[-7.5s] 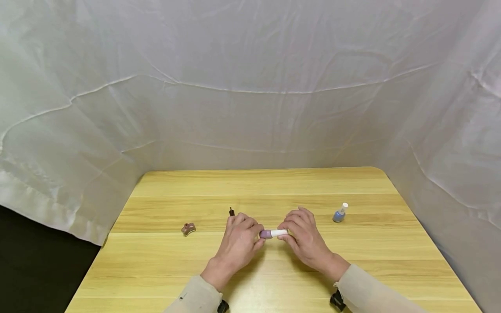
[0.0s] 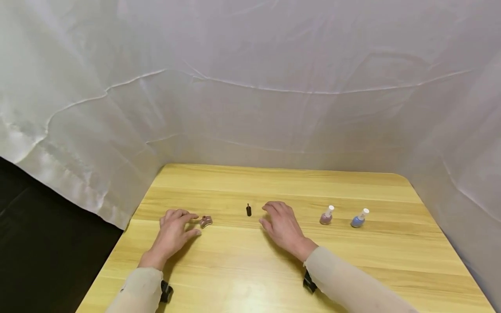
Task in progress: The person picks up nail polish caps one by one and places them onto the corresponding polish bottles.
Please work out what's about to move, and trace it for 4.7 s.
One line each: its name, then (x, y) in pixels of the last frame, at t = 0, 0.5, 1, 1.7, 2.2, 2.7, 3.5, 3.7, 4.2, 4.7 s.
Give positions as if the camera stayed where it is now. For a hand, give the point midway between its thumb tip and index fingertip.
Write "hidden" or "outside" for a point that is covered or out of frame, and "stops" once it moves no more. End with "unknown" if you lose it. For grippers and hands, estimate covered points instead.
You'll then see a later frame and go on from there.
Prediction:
reddish-brown nail polish bottle: (206, 222) (206, 221) (208, 221) (209, 221) (210, 221) (210, 221) (208, 218) (209, 218) (217, 215) (227, 214)
left hand: (201, 225) (204, 225) (207, 224) (208, 222) (208, 223) (209, 223) (207, 219) (208, 219) (216, 218) (226, 217)
right hand: (263, 214) (260, 214) (257, 213) (252, 212) (250, 212) (250, 213) (252, 214) (253, 214) (254, 215) (257, 217)

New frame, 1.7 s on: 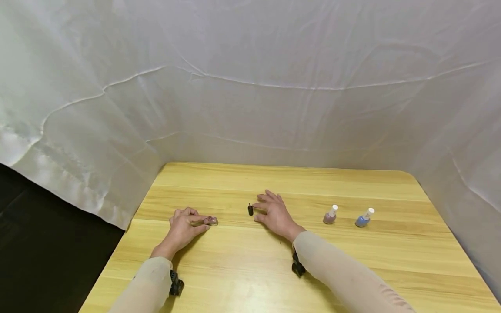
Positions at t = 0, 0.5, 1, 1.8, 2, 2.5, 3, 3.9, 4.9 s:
reddish-brown nail polish bottle: (211, 221) (211, 221) (211, 221) (209, 218) (210, 218) (218, 215) (228, 214) (237, 220) (243, 222)
black nail polish cap with brush: (250, 210) (250, 210) (250, 210) (253, 210) (254, 210) (254, 211) (257, 213) (261, 217) (255, 221)
left hand: (209, 222) (210, 222) (210, 222) (208, 219) (209, 219) (217, 218) (227, 217) (236, 220) (241, 224)
right hand: (254, 212) (252, 211) (252, 213) (254, 213) (255, 213) (256, 214) (259, 217) (262, 218) (257, 222)

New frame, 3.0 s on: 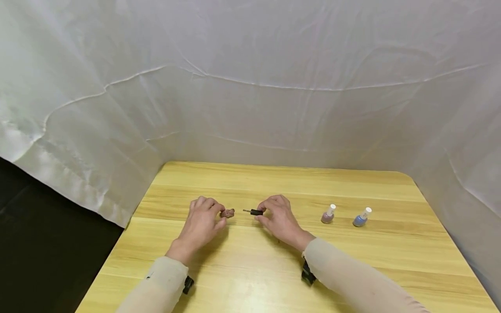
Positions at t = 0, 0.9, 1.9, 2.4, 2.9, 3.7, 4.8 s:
reddish-brown nail polish bottle: (227, 213) (236, 218) (242, 221) (244, 221) stops
left hand: (226, 215) (236, 219) (240, 222) (242, 223) stops

